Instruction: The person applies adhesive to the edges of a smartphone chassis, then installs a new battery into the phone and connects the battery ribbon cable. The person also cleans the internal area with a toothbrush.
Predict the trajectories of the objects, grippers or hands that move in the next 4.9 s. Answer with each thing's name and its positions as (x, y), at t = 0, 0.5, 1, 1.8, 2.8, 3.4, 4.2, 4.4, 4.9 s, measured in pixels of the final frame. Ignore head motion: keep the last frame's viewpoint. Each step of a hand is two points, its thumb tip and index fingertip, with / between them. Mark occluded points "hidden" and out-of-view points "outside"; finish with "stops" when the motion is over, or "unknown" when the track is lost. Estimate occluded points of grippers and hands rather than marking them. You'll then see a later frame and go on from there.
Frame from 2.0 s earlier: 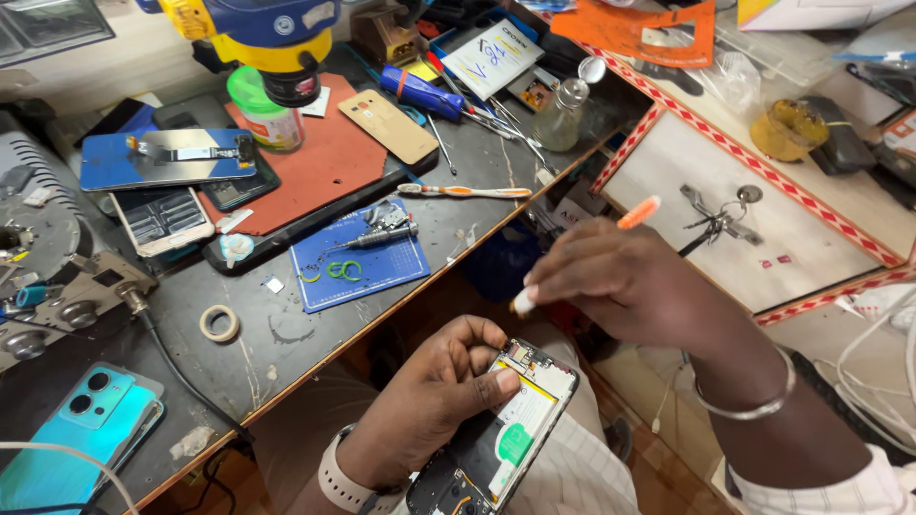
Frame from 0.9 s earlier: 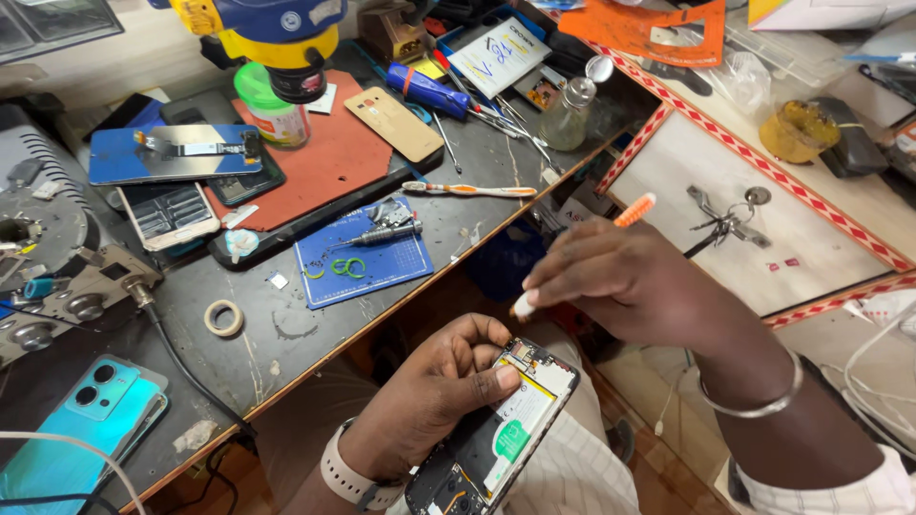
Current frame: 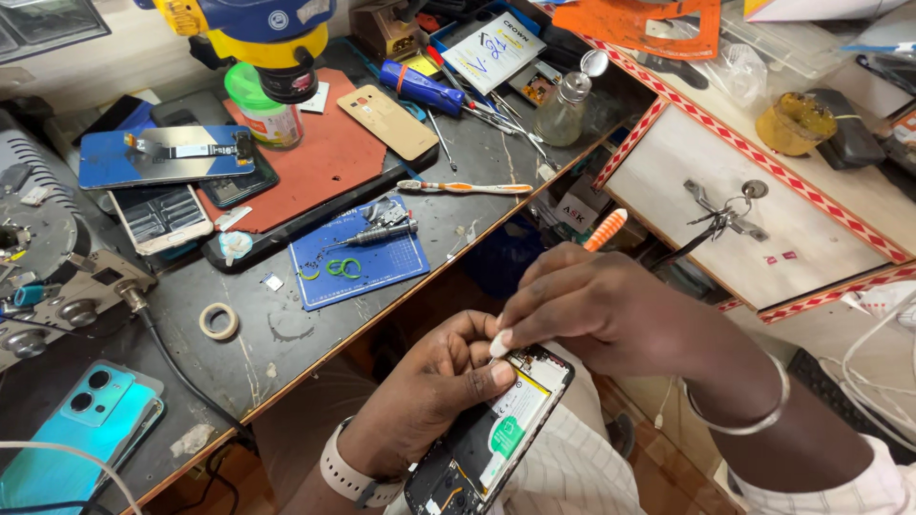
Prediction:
opened smartphone with exposed battery: (491, 432) (493, 429) (497, 432) (505, 444) (566, 480) (550, 465) (549, 396) (614, 429) outside
orange and white toothbrush: (593, 243) (604, 233) (616, 245) (617, 259) (645, 361) (638, 296) (463, 172) stops
left hand: (508, 364)/(512, 335) (512, 369)/(516, 339) (516, 372)/(522, 341) (520, 379)/(530, 351) (556, 433)/(577, 411) (550, 414)/(542, 381) (551, 343)/(524, 314) (631, 381)/(606, 343) outside
right hand: (543, 339)/(516, 339) (540, 329)/(515, 325) (553, 332)/(522, 335) (552, 363)/(529, 357) (596, 410)/(580, 356) (609, 297)/(584, 273) (618, 380)/(581, 320) (598, 455)/(609, 405) outside

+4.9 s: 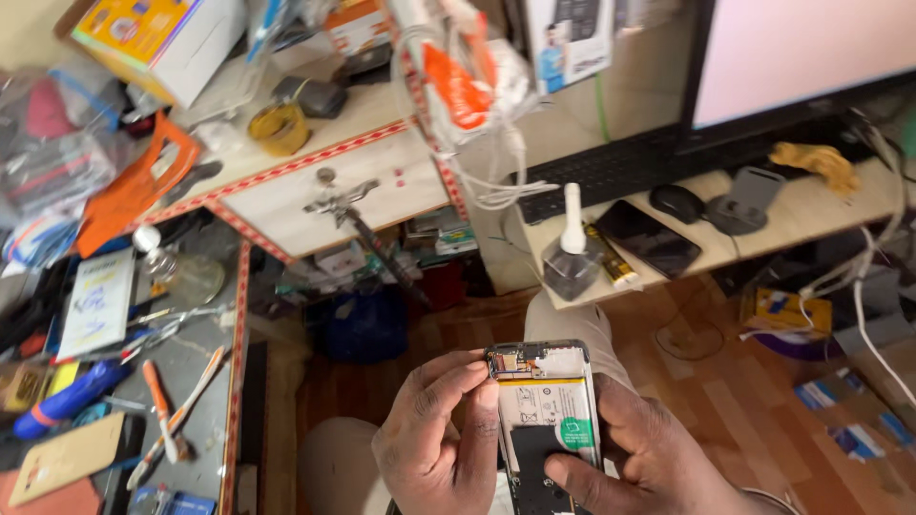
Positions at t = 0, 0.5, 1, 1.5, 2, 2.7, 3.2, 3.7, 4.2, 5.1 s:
opened smartphone with exposed battery: (548, 429) (598, 471) (599, 467) (599, 467) (613, 478) (638, 480) (652, 494) (643, 499) (648, 495) outside
left hand: (487, 384)/(483, 364) (538, 413)/(535, 391) (544, 410)/(542, 388) (548, 406)/(548, 384) (556, 413)/(554, 392) (558, 439)/(569, 390) (581, 479)/(577, 441) (563, 467)/(564, 433) (546, 445)/(558, 421) (553, 479)/(558, 472)
right hand: (556, 465)/(539, 380) outside/(601, 441) outside/(609, 443) outside/(606, 447) outside/(621, 460) outside/(622, 445) outside/(680, 435) outside/(678, 434) outside/(676, 437) outside/(648, 465)

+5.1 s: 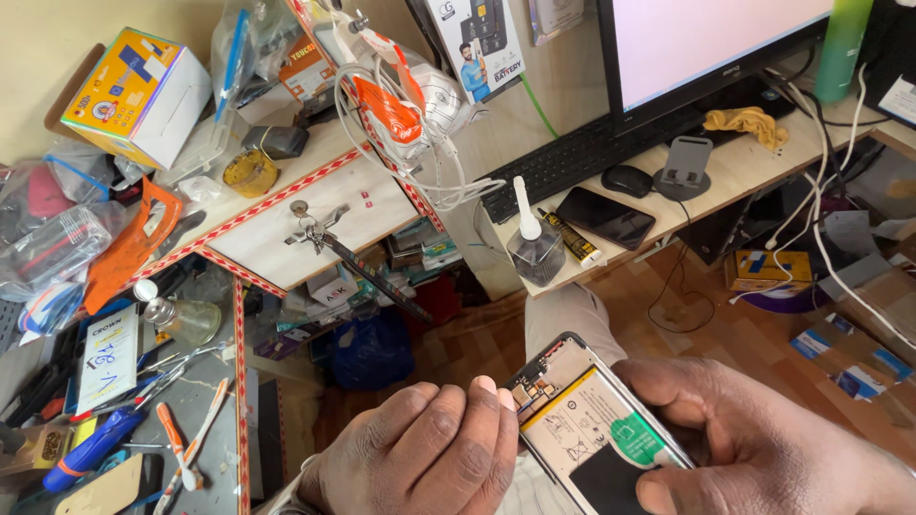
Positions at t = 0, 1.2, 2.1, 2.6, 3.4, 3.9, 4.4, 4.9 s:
opened smartphone with exposed battery: (598, 432) (578, 435) (551, 422) (552, 425) (545, 424) (551, 417) stops
left hand: (494, 408)/(494, 398) (497, 405)/(481, 383) (477, 390)/(467, 372) (481, 385)/(472, 375) (484, 385)/(473, 365) (475, 387)/(463, 367) (482, 388)/(470, 373) (487, 387)/(479, 360)
right hand: (640, 477)/(590, 395) (618, 488)/(578, 412) (599, 483)/(567, 418) (603, 482)/(564, 414) (589, 489)/(564, 416) (591, 482)/(560, 412) stops

